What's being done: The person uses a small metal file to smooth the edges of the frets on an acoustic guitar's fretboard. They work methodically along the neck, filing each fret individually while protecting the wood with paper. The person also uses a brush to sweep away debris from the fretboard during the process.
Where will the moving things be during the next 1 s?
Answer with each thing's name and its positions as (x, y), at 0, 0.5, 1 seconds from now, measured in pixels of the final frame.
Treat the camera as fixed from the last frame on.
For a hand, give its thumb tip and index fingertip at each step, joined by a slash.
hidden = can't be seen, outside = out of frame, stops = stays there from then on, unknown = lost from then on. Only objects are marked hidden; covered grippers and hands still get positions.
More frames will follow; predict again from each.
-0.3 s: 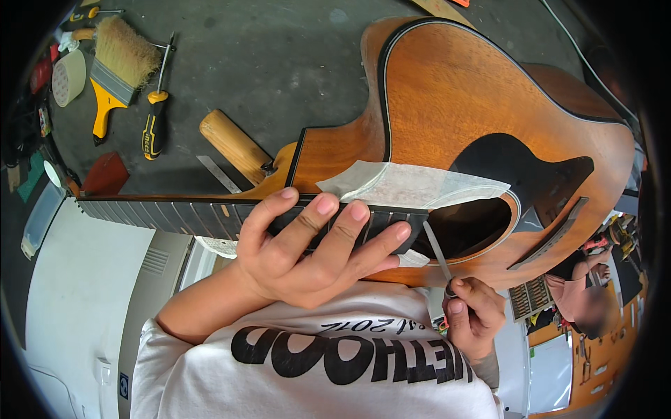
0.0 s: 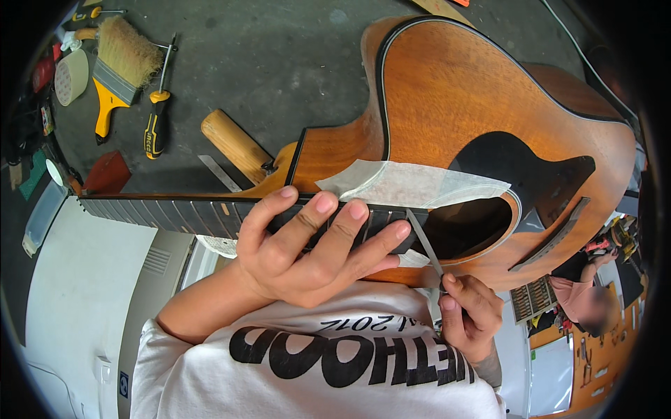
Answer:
small metal file: (427, 247) (447, 251) (425, 245)
right hand: (439, 296)/(441, 274) (455, 296)/(457, 276) (442, 294)/(443, 270)

